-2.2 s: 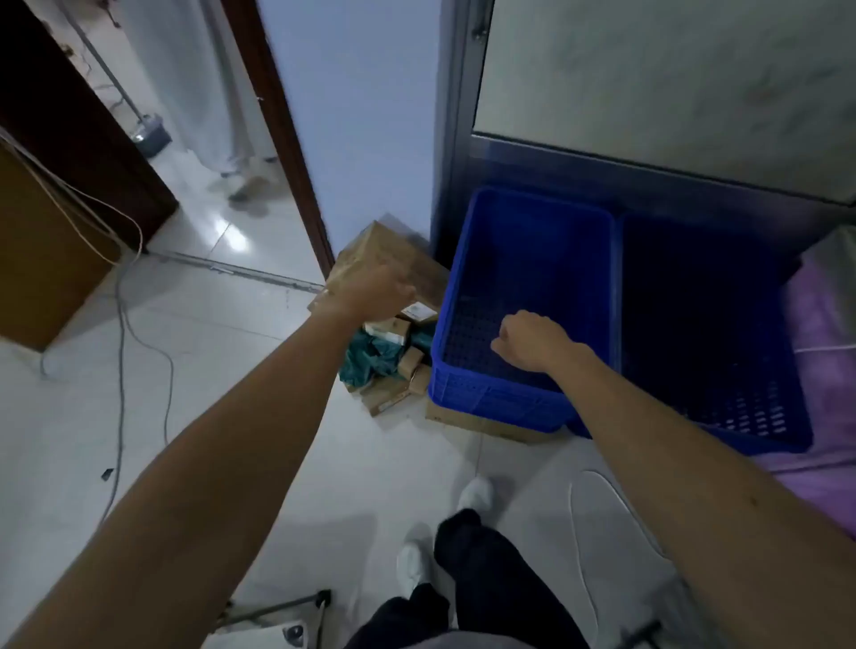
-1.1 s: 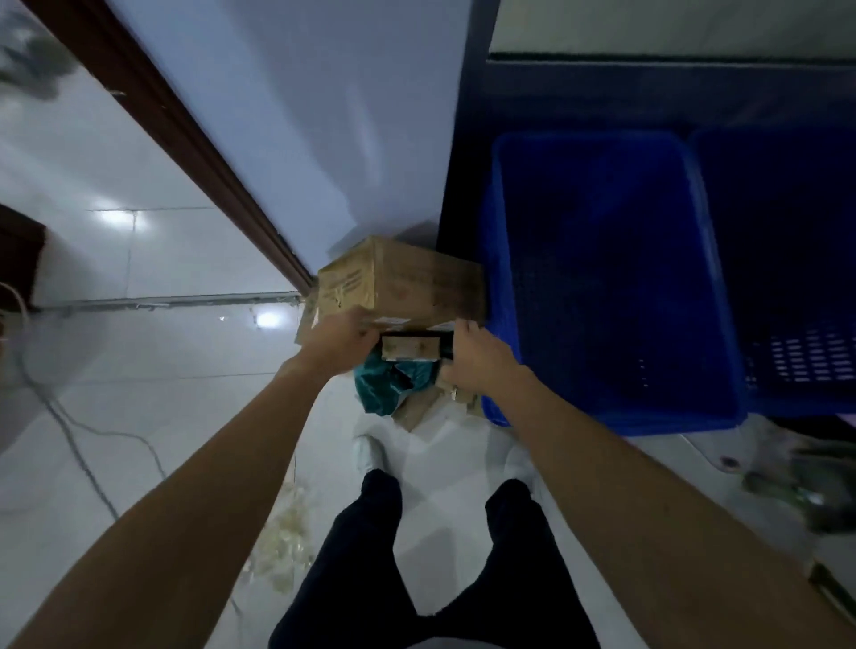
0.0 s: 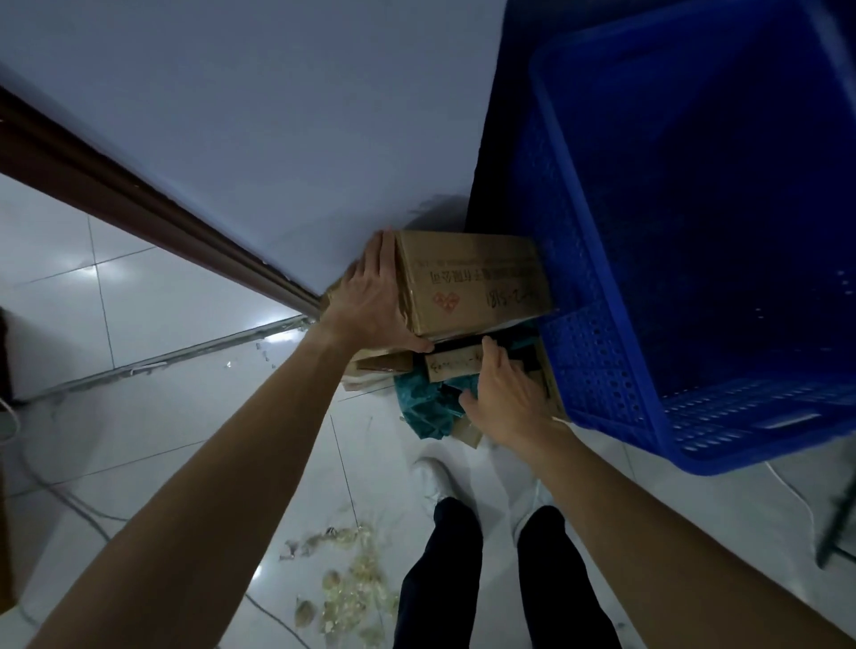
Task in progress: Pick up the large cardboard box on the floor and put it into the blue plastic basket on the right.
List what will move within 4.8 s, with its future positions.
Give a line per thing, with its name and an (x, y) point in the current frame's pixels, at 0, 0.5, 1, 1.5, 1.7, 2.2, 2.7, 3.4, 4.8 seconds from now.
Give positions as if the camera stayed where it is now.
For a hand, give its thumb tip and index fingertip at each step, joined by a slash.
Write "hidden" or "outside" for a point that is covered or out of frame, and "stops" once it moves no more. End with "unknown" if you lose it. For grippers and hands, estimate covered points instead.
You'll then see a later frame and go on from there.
large cardboard box marked 2-4: (448, 288) (450, 285) (433, 249) (520, 222) (727, 190) outside outside outside outside
left hand: (441, 345)/(389, 232) (451, 334)/(433, 218) (421, 298)/(370, 119) unknown
right hand: (462, 388)/(487, 332) (463, 372)/(487, 322) (498, 364)/(534, 305) (661, 292)/(755, 208) outside outside outside outside outside

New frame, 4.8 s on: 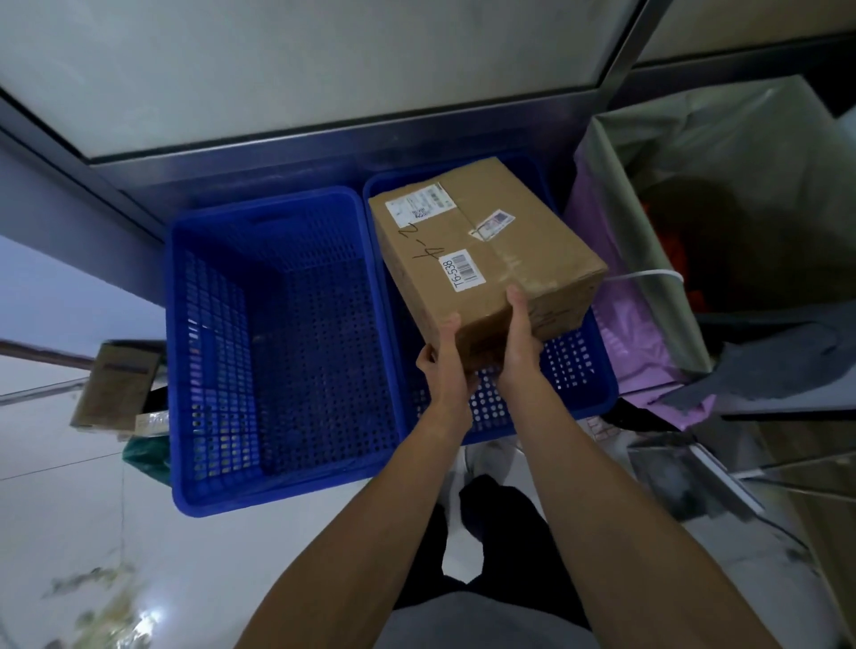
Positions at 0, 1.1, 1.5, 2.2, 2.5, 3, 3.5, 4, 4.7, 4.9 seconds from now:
large cardboard box marked 2-4: (484, 257) (506, 283) (496, 290) (492, 347) (488, 353) (478, 365) stops
left hand: (462, 318)/(439, 339) (417, 290)/(396, 297) (401, 302)/(391, 299) (436, 377)/(405, 367) (448, 386)/(412, 376) (453, 400)/(423, 394) (470, 379)/(459, 389) (451, 348)/(440, 357) (221, 463)/(200, 488) (120, 512)/(107, 536)
right hand: (502, 288)/(516, 327) (581, 262)/(576, 283) (580, 273)/(568, 292) (545, 339)/(561, 336) (534, 353)/(546, 346) (512, 362)/(531, 366) (518, 362)/(522, 375) (510, 347)/(518, 359) (330, 410)/(356, 422) (246, 457)/(269, 472)

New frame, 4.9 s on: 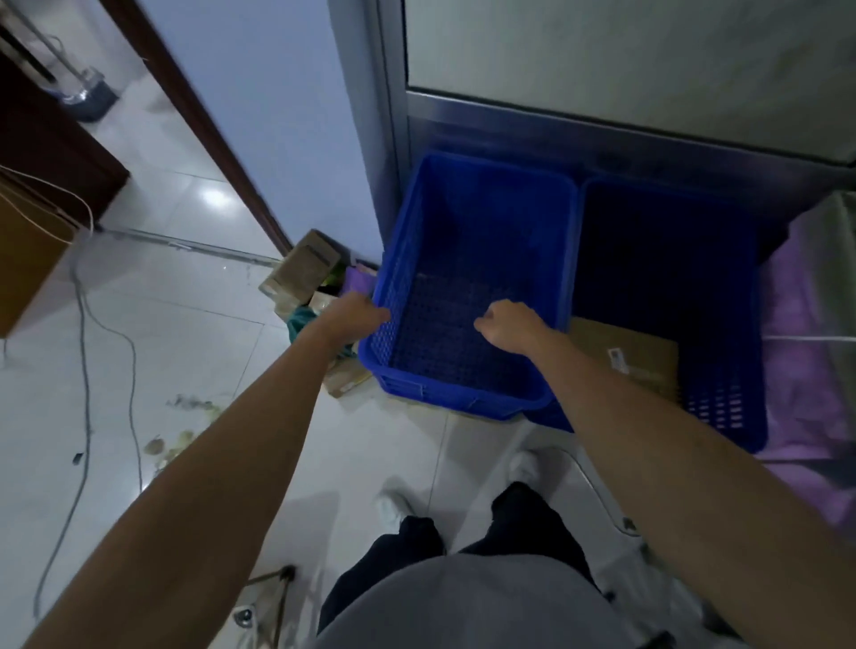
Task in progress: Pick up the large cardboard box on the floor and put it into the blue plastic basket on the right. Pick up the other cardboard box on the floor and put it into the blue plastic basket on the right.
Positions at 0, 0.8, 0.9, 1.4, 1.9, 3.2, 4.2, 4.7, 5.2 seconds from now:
cardboard box with green logo: (301, 270) (301, 270) (301, 270) (301, 270) (292, 264) (305, 238) (422, 212) (459, 265) (563, 324)
left hand: (388, 315)/(372, 328) (276, 273)/(274, 275) (269, 267)/(269, 270) (247, 263)/(251, 266) (276, 285)/(270, 271) (263, 246)/(260, 255) (362, 197)/(365, 209) (399, 228)/(405, 236) (513, 288)/(510, 293)
right hand: (477, 322)/(500, 336) (335, 282)/(346, 290) (328, 276)/(337, 283) (284, 272)/(307, 282) (276, 262)/(322, 267) (285, 214)/(340, 242) (438, 214)/(462, 240) (475, 290)/(496, 303) (609, 356)/(598, 363)

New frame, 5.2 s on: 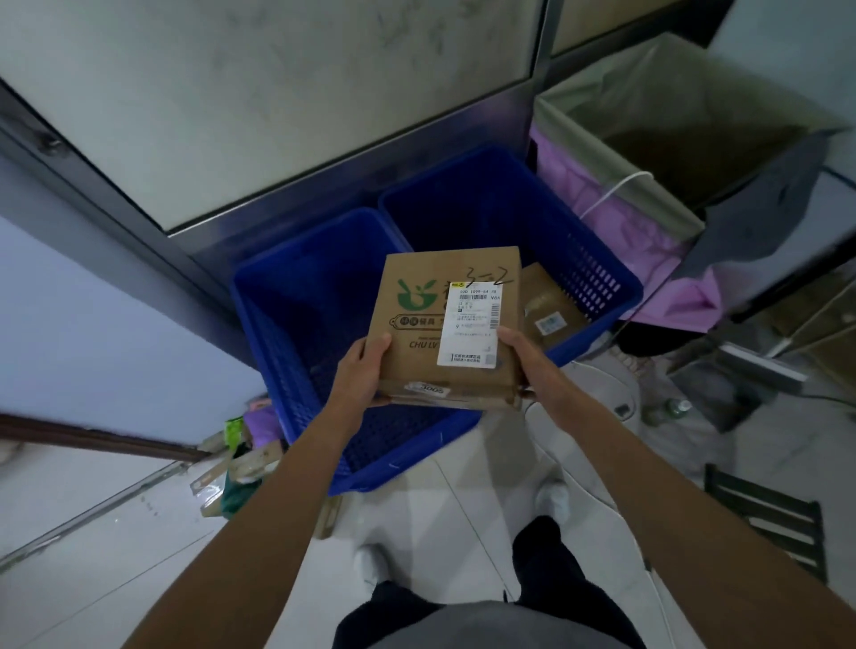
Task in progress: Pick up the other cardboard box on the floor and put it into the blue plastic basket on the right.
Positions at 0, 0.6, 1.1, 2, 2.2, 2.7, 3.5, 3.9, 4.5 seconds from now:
cardboard box with green logo: (447, 327) (503, 265) (495, 196) (469, 235) (457, 230) (455, 260) stops
left hand: (386, 333)/(388, 337) (461, 282)/(458, 292) (450, 230)/(457, 235) (449, 235)/(446, 246) (447, 254)/(426, 254) (469, 276)/(449, 288) (494, 251)/(461, 267) (496, 214)/(470, 232) (453, 254)/(427, 273)
right hand: (496, 326)/(495, 333) (553, 245)/(537, 261) (539, 169)/(557, 188) (496, 212)/(493, 211) (489, 226)/(492, 217) (495, 267)/(490, 262) (513, 253)/(512, 261) (518, 237)/(523, 250) (477, 258)/(492, 267)

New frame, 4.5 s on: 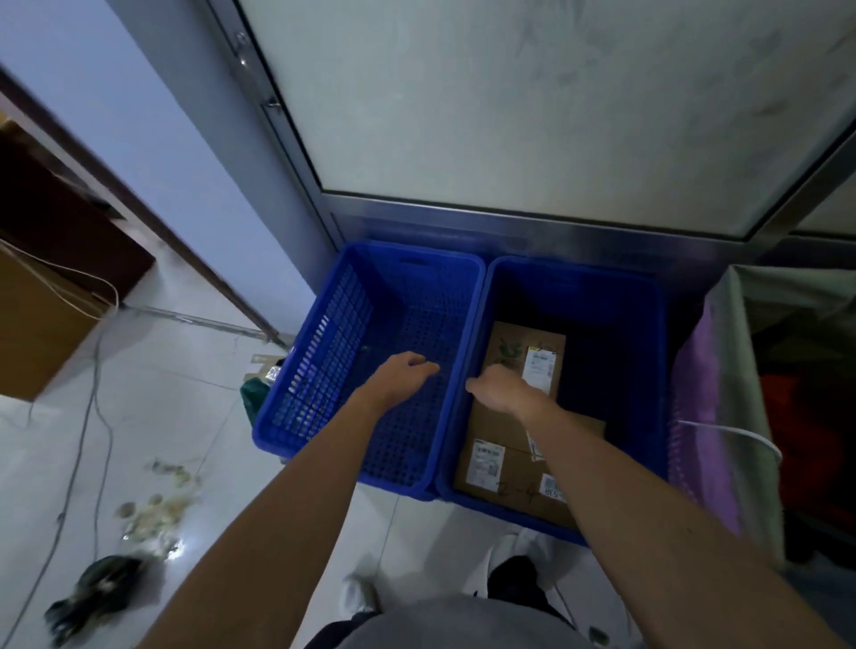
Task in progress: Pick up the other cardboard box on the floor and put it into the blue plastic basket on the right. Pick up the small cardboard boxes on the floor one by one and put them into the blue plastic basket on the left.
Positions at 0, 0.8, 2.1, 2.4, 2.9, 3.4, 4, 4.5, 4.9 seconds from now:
small flat cardboard box with white label: (273, 375) (273, 375) (273, 375) (276, 375) (235, 343) (195, 285) (200, 291) (252, 336) (354, 371)
left hand: (440, 361)/(422, 357) (205, 421)/(205, 433) (231, 369)/(240, 370) (256, 379)/(264, 372) (218, 344)/(221, 330) (173, 298)/(177, 259) (174, 264)/(192, 258) (231, 302)/(245, 302) (332, 348)/(337, 346)
right hand: (466, 380)/(474, 398) (289, 427)/(295, 437) (265, 377)/(279, 381) (285, 373)/(296, 386) (248, 345)/(255, 356) (209, 293)/(223, 297) (222, 294)/(244, 287) (275, 353)/(294, 343) (375, 381)/(407, 364)

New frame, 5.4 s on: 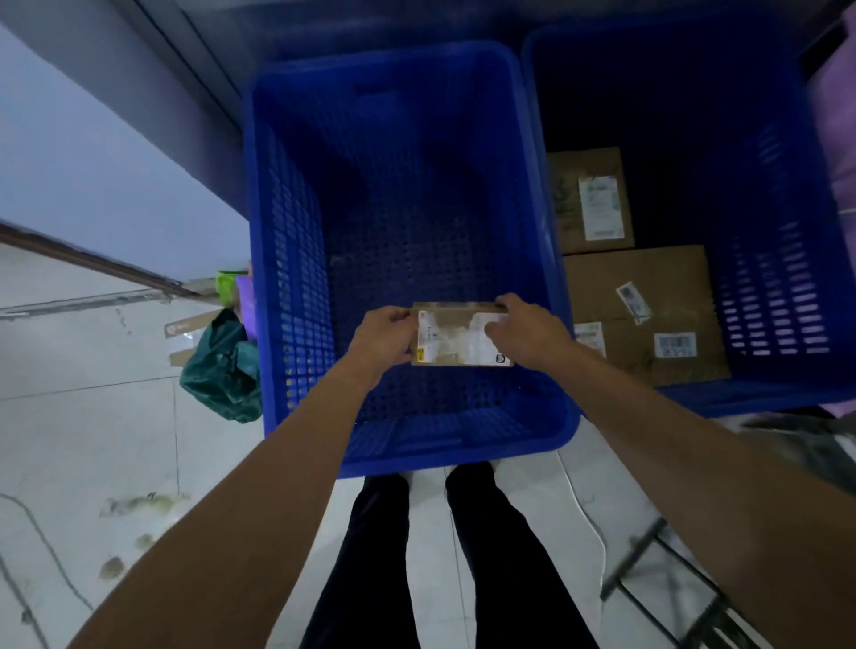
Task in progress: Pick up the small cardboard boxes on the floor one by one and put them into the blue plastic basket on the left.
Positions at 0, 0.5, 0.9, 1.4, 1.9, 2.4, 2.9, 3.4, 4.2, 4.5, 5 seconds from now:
small flat cardboard box with white label: (461, 335) (458, 377) (463, 378) (461, 386) (460, 392) (460, 392) (460, 392) (460, 392) hidden hidden hidden
left hand: (421, 314)/(421, 319) (442, 364)/(437, 379) (461, 390)/(453, 384) (452, 403)/(447, 405) (447, 389)/(425, 378) (403, 387)/(390, 382) (230, 402)/(244, 400) (93, 429)/(91, 433) (257, 394)/(268, 388) (273, 380)/(287, 381) (260, 376)/(270, 383)
right hand: (485, 321)/(498, 295) (475, 367)/(484, 349) (479, 390)/(483, 362) (473, 389)/(478, 366) (463, 397)/(479, 369) (460, 400)/(479, 398) (315, 365)/(335, 375) (171, 417)/(179, 433) (276, 396)/(306, 375) (287, 369)/(321, 362) (276, 368)/(315, 361)

